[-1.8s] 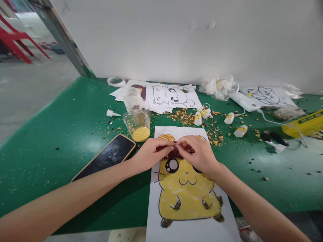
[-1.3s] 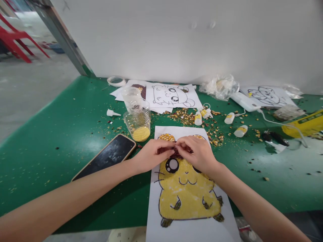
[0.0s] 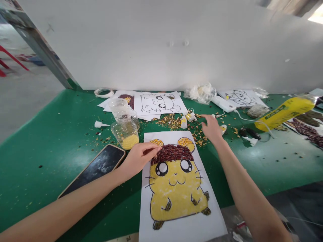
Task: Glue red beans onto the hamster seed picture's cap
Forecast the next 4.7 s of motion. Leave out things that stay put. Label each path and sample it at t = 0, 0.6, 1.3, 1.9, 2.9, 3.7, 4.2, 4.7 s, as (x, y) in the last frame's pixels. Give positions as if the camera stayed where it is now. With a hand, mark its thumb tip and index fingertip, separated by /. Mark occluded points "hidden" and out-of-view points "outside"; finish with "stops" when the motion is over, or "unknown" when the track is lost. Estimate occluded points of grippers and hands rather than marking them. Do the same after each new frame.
right hand: (204, 123)/(199, 117) (197, 122)/(194, 117) (194, 120)/(193, 119) (179, 138)/(179, 134) (160, 160)/(155, 159) (162, 159)/(155, 158) (194, 120)/(192, 120) (215, 133)/(212, 132)

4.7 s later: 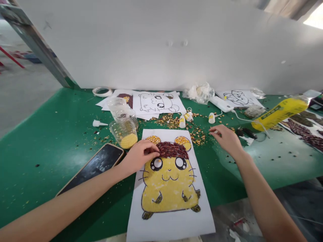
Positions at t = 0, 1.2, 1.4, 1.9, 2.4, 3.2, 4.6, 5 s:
left hand: (160, 153)/(159, 153) (158, 150)/(158, 153) (157, 150)/(158, 153) (152, 152)/(158, 152) stops
right hand: (212, 132)/(210, 132) (196, 132)/(196, 135) (181, 157)/(180, 160) (182, 157)/(181, 161) (179, 157)/(179, 162) (184, 144)/(183, 148) (181, 156)/(180, 160) (179, 158)/(178, 161)

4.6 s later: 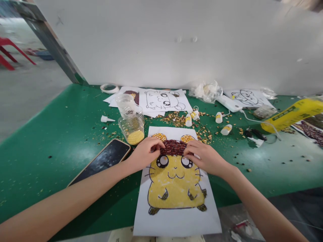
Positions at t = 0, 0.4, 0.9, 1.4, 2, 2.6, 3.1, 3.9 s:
left hand: (157, 150)/(165, 150) (157, 150)/(165, 150) (158, 150)/(164, 150) (157, 150)/(165, 150) (161, 145)/(165, 145) (159, 149)/(166, 143) (145, 159)/(155, 154) (147, 167)/(166, 159)
right hand: (188, 155)/(186, 158) (185, 156)/(184, 159) (187, 158)/(186, 164) (188, 159)/(187, 167) (185, 158)/(187, 158) (188, 159)/(186, 163) (186, 156)/(184, 160) (206, 145)/(202, 144)

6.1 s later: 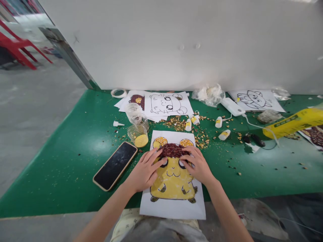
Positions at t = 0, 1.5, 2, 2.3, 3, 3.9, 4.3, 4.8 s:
left hand: (154, 170)/(167, 160) (153, 169)/(166, 160) (152, 167)/(163, 151) (152, 167)/(163, 151) (150, 164)/(160, 154) (141, 162)/(149, 156) stops
right hand: (184, 159)/(180, 159) (184, 160)/(180, 160) (185, 160)/(181, 161) (186, 161)/(182, 164) (197, 153)/(193, 153) (184, 164)/(183, 164) (186, 162)/(183, 164) (203, 152)/(201, 150)

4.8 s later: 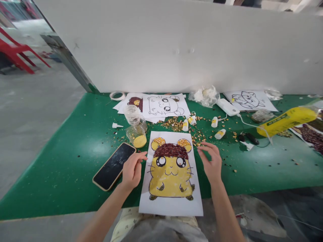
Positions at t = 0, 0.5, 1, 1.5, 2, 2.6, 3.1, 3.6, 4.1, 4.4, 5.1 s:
small white glue bottle with yellow label: (220, 134) (220, 134) (220, 134) (221, 132) (200, 146) (201, 152) (209, 135) stops
small white glue bottle with yellow label: (192, 120) (192, 120) (192, 120) (192, 120) (192, 120) (192, 120) (192, 120) (192, 120) (188, 118) (193, 127) (240, 159)
right hand: (199, 150)/(197, 149) (209, 148)/(208, 148) (225, 146)/(218, 139) (215, 136)/(217, 130) (203, 145)/(198, 143) (201, 148)/(198, 144) (212, 145)/(221, 135) (200, 125)/(193, 123) (186, 121)/(186, 116) (189, 132)/(192, 122) (212, 156)/(229, 138)

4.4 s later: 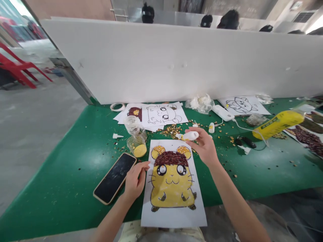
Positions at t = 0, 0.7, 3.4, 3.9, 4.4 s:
small white glue bottle with yellow label: (190, 136) (227, 166) (185, 205) (176, 206) (167, 208)
left hand: (143, 169)/(149, 165) (143, 169)/(149, 164) (147, 163)/(163, 155) (155, 162)/(170, 156) (156, 169)/(168, 168)
right hand: (188, 140)/(189, 131) (208, 163)/(218, 147) (151, 177)/(143, 181) unknown

